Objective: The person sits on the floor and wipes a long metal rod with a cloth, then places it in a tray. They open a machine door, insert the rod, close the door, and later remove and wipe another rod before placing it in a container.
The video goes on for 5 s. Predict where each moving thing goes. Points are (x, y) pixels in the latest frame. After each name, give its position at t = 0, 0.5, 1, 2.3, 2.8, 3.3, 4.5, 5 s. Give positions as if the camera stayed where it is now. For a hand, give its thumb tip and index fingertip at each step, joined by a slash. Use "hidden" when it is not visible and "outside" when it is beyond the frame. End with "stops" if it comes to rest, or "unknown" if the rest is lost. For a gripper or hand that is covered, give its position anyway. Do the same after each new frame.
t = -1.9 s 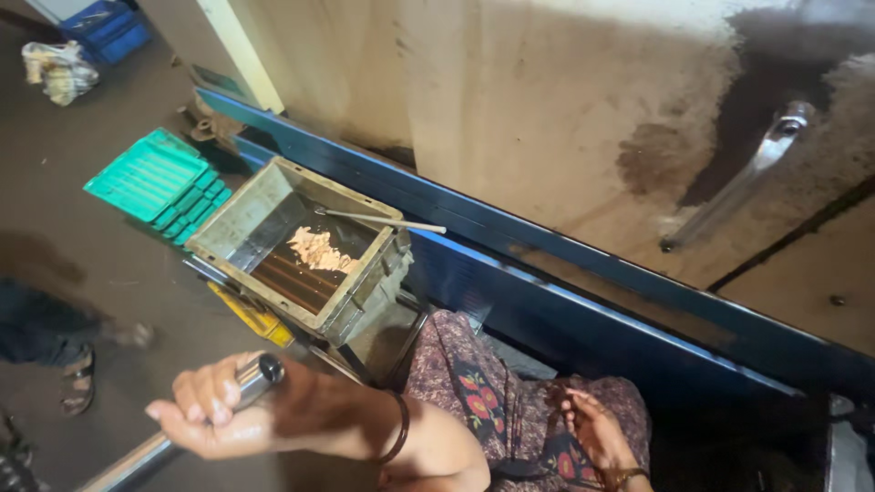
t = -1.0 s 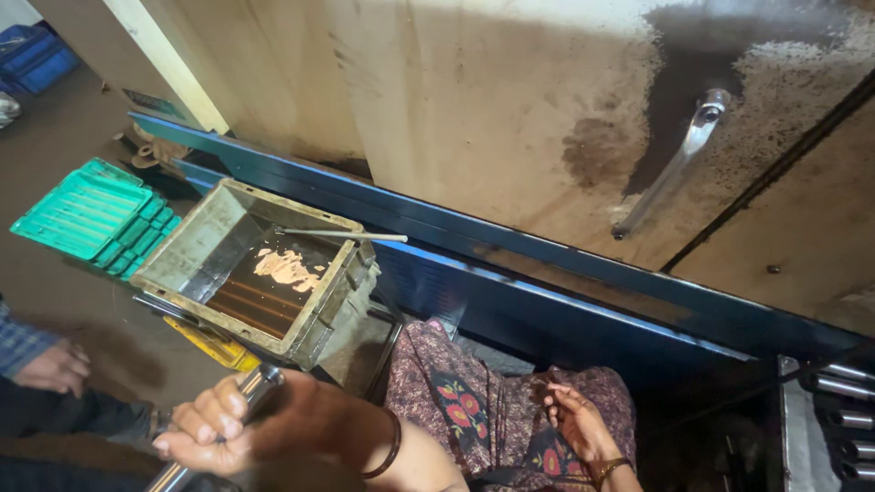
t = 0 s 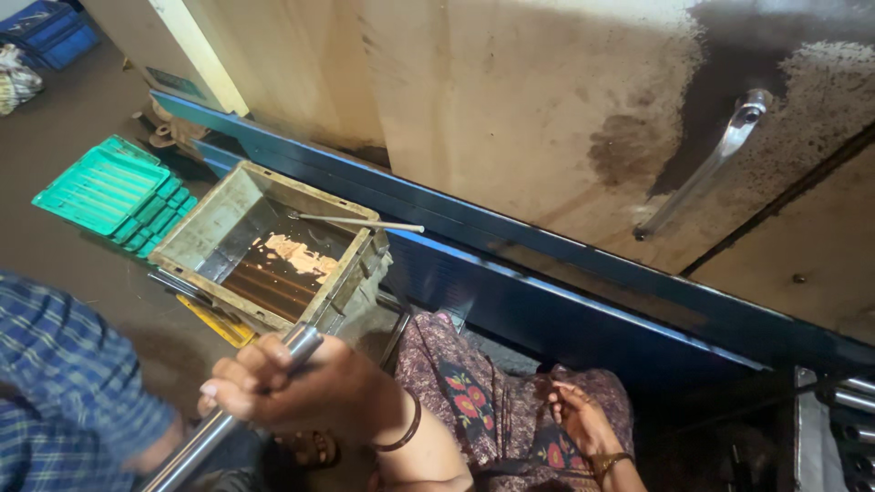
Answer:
shiny steel tube: (205, 437) (200, 427) (219, 424) (263, 442) (172, 482) (241, 474) (273, 442) (304, 409)
left hand: (252, 350)/(206, 366) (230, 353)/(260, 351) (237, 355)/(254, 358) (275, 391)/(280, 394) (194, 423)/(203, 418) outside/(230, 475) (232, 477)/(281, 440) (290, 405)/(298, 398)

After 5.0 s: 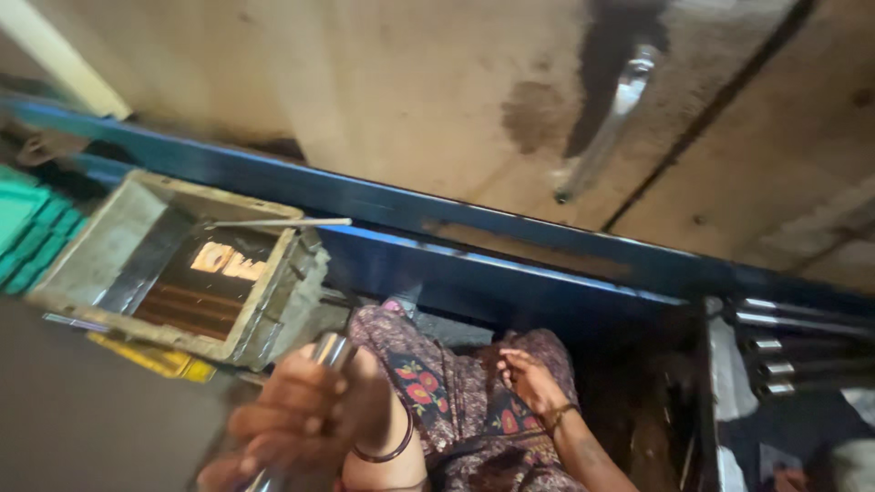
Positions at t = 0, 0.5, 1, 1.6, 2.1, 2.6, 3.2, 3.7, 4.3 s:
shiny steel tube: (273, 462) (368, 363) (448, 339) (680, 367) outside outside outside stops
left hand: (256, 457)/(263, 447) (411, 315)/(385, 319) (515, 380)/(505, 367) (539, 384)/(550, 370) (454, 326)/(458, 322) (463, 334)/(467, 330) (467, 336)/(472, 334) (472, 334)/(476, 331) (475, 336)/(478, 332)
right hand: (505, 349)/(497, 346) (504, 351)/(499, 348) (489, 432)/(494, 369) (587, 429)/(598, 417) outside outside (855, 484)/outside (867, 482)/(872, 469) (820, 483)/outside

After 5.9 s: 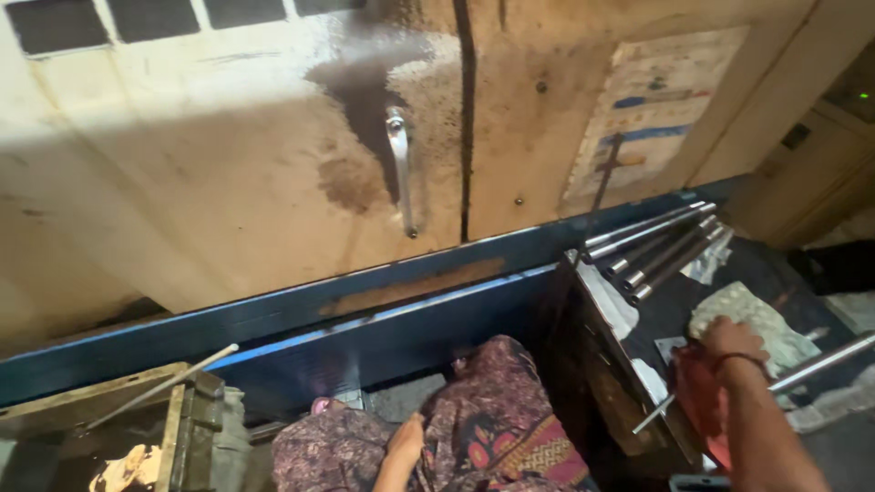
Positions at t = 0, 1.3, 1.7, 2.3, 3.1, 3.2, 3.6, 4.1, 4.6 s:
dark metal tube with machined ends: (678, 264) (678, 264) (678, 264) (678, 264) (680, 263) (689, 268) (700, 287) (705, 285) (708, 280)
left hand: (433, 431)/(421, 424) (410, 172)/(411, 186) (408, 171)/(408, 186) (405, 173)/(404, 187) (407, 171)/(405, 184) (407, 170)/(404, 182) (405, 172)/(403, 184) (403, 173)/(400, 192) (404, 174)/(403, 186)
right hand: (702, 325)/(711, 321) outside (496, 31)/(501, 36) (603, 323)/(639, 315) (662, 283)/(645, 276) (677, 296)/(661, 292) (693, 319)/(682, 317) (692, 304)/(690, 300) (686, 285)/(695, 289)

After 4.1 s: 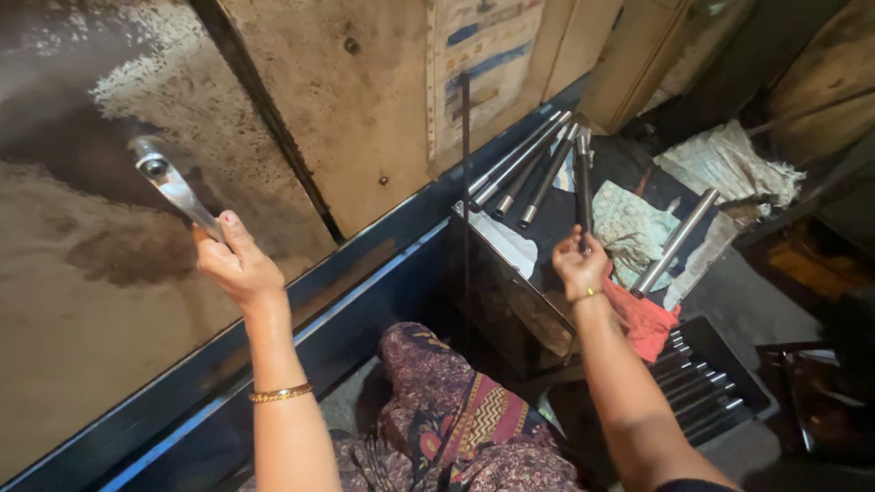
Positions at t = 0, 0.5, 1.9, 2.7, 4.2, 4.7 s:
dark metal tube with machined ends: (584, 191) (585, 183) (617, 312) (632, 283) (695, 239) outside
left hand: (227, 212)/(236, 234) (229, 213)/(236, 225) (281, 262)/(231, 266) (658, 296)/(660, 293) (430, 328)/(435, 321) (349, 396)/(355, 386)
right hand: (585, 226)/(582, 223) (575, 211)/(584, 211) (557, 268)/(570, 273) (568, 269)/(565, 267) (631, 237)/(636, 241) outside

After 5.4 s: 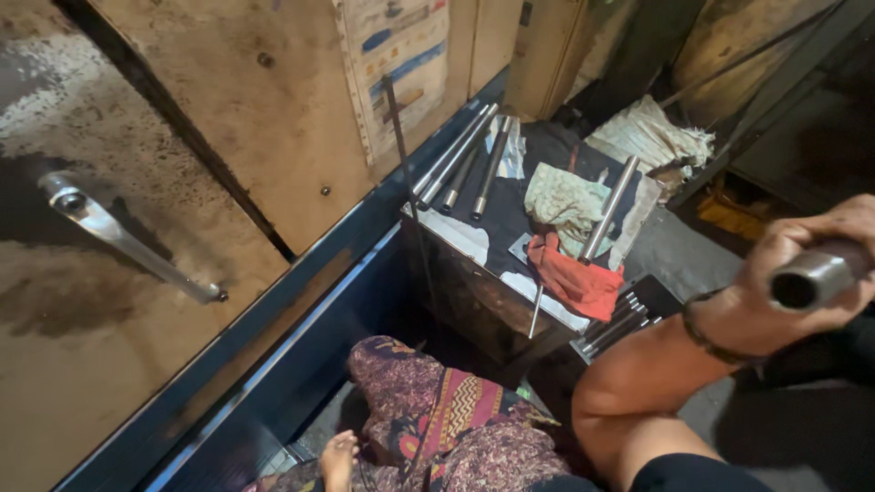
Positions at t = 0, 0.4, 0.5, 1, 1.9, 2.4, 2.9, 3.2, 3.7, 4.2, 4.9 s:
dark metal tube with machined ends: (837, 267) (757, 225) (736, 217) (722, 200) (559, 188) (510, 199) (503, 182) stops
left hand: (350, 418)/(350, 411) (463, 383)/(415, 352) (560, 391)/(539, 344) (603, 284)/(624, 268) (457, 356)/(458, 351) (444, 353)/(443, 350) (419, 357)/(417, 353) (417, 364)/(414, 359) (466, 401)/(470, 392) (478, 413)/(480, 409) (221, 262)/(162, 270)
right hand: outside/(868, 260) (804, 218)/(787, 229) (796, 212)/(769, 222) (776, 201)/(733, 210) (568, 172)/(554, 184) (493, 201)/(512, 183) (492, 163)/(495, 148) (426, 146)/(423, 133) (205, 14)/outside outside (311, 162)/(285, 145)

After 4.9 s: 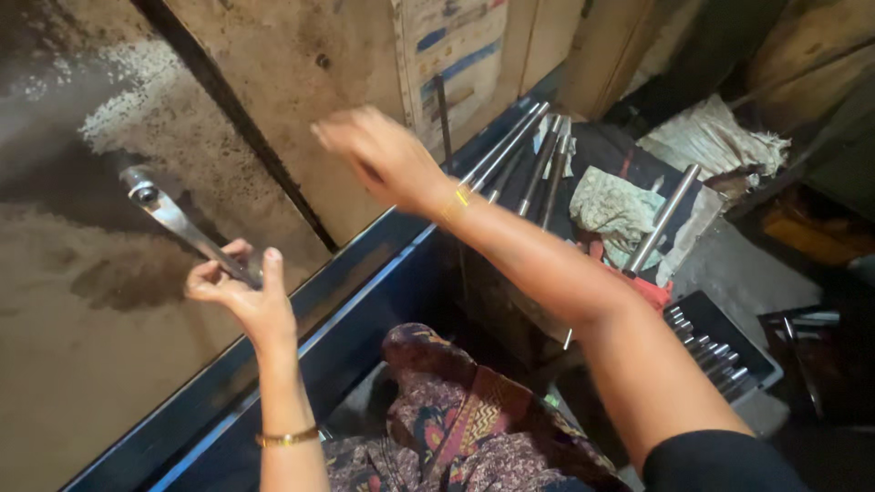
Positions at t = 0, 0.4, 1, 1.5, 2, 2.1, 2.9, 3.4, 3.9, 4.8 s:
left hand: (267, 253)/(216, 258) (240, 245)/(244, 254) (245, 241)/(251, 250) (242, 240)/(244, 247) (244, 238)/(246, 244) (244, 238)/(245, 242) (245, 237)/(237, 238) (244, 235)/(242, 240) (243, 236)/(238, 238) (243, 237)/(247, 245)
right hand: (357, 162)/(333, 146) (704, 171)/(728, 162) (752, 187)/(763, 200) (720, 178)/(724, 202) (642, 114)/(642, 137) (604, 108)/(607, 126) (412, 276)/(367, 240) (687, 353)/(545, 411) (507, 255)/(441, 286) (199, 10)/outside

